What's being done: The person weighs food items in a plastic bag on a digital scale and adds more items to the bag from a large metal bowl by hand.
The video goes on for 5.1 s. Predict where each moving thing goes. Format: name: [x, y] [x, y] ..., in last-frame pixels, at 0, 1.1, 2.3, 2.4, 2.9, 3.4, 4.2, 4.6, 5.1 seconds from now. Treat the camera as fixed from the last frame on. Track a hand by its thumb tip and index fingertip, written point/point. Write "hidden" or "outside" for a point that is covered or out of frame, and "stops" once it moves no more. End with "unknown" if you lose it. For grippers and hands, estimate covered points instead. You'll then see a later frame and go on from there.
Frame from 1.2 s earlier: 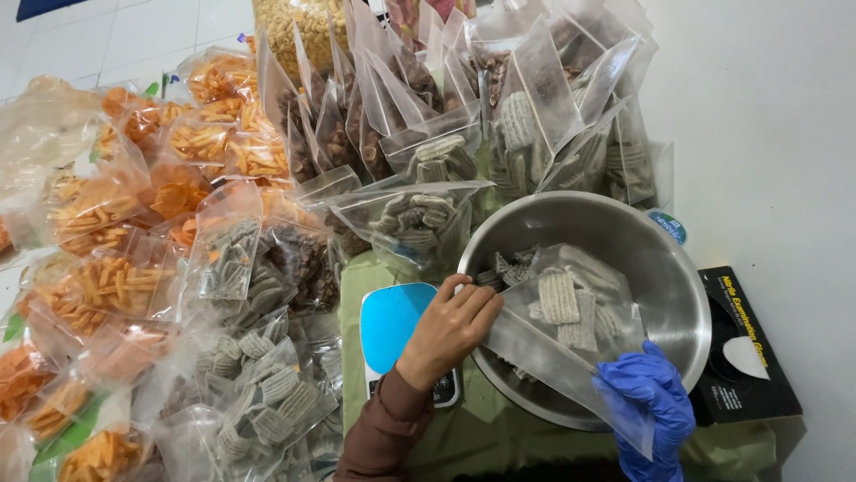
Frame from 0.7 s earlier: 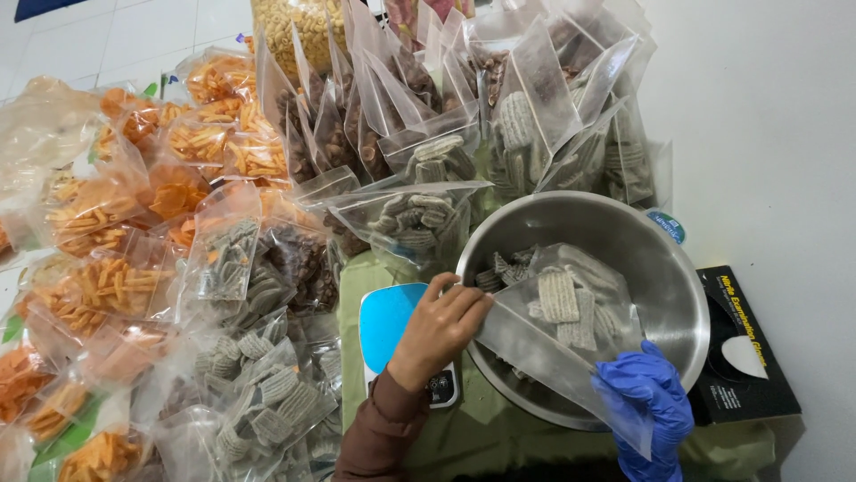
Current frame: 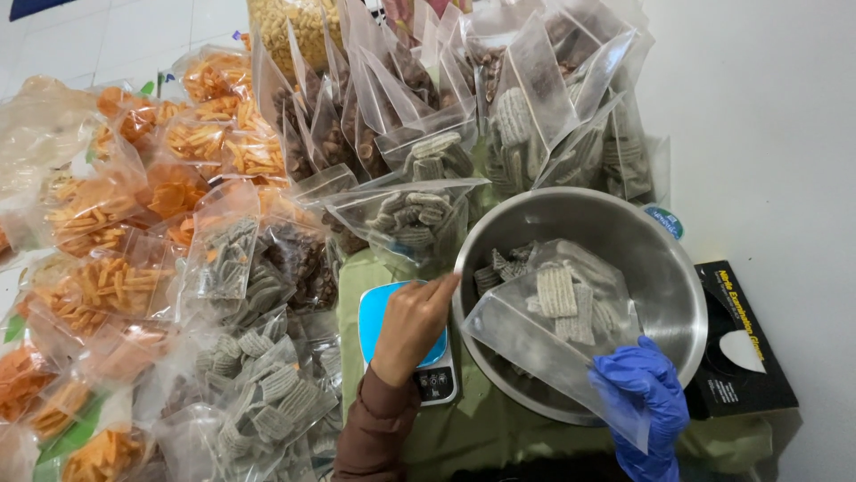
clear plastic bag of grey ridged crackers: [564, 323] [568, 324] [582, 303] [614, 286] [560, 228] [481, 151] [479, 124] [476, 129] [474, 150]
left hand: [446, 289]/[457, 279] [506, 312]/[509, 293] [489, 305]/[501, 280] [496, 308]/[499, 282] [502, 313]/[506, 275] [500, 233]/[475, 194] [476, 211]/[470, 206] [483, 215]/[472, 203] [467, 267]/[459, 236]
right hand: [606, 378]/[612, 373] [611, 374]/[611, 371] [648, 318]/[643, 302] [697, 320]/[705, 295] [584, 189]/[622, 127] [477, 89]/[467, 52] [469, 157]/[457, 149] [467, 174]/[442, 149] [487, 187]/[483, 125]

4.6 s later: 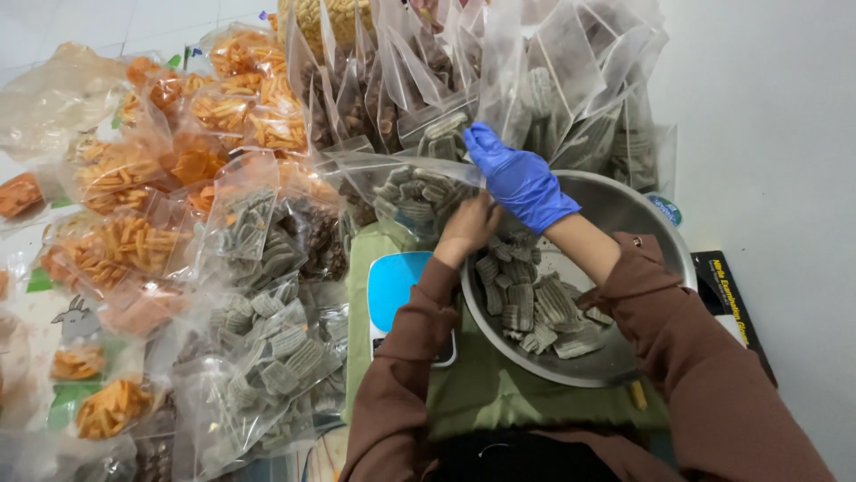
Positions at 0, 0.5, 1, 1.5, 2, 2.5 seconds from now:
clear plastic bag of grey ridged crackers: [503, 120] [503, 138] [503, 138] [503, 138] [478, 128] [479, 107]
left hand: [500, 208]/[489, 196] [482, 257]/[476, 226] [470, 283]/[455, 261] [467, 282]/[465, 270] [457, 288]/[451, 253] [454, 294]/[442, 258]
right hand: [489, 166]/[466, 140] [511, 177]/[515, 114] [545, 329]/[530, 288] [495, 193]/[527, 100] [516, 113]/[459, 80] [471, 123]/[462, 96]

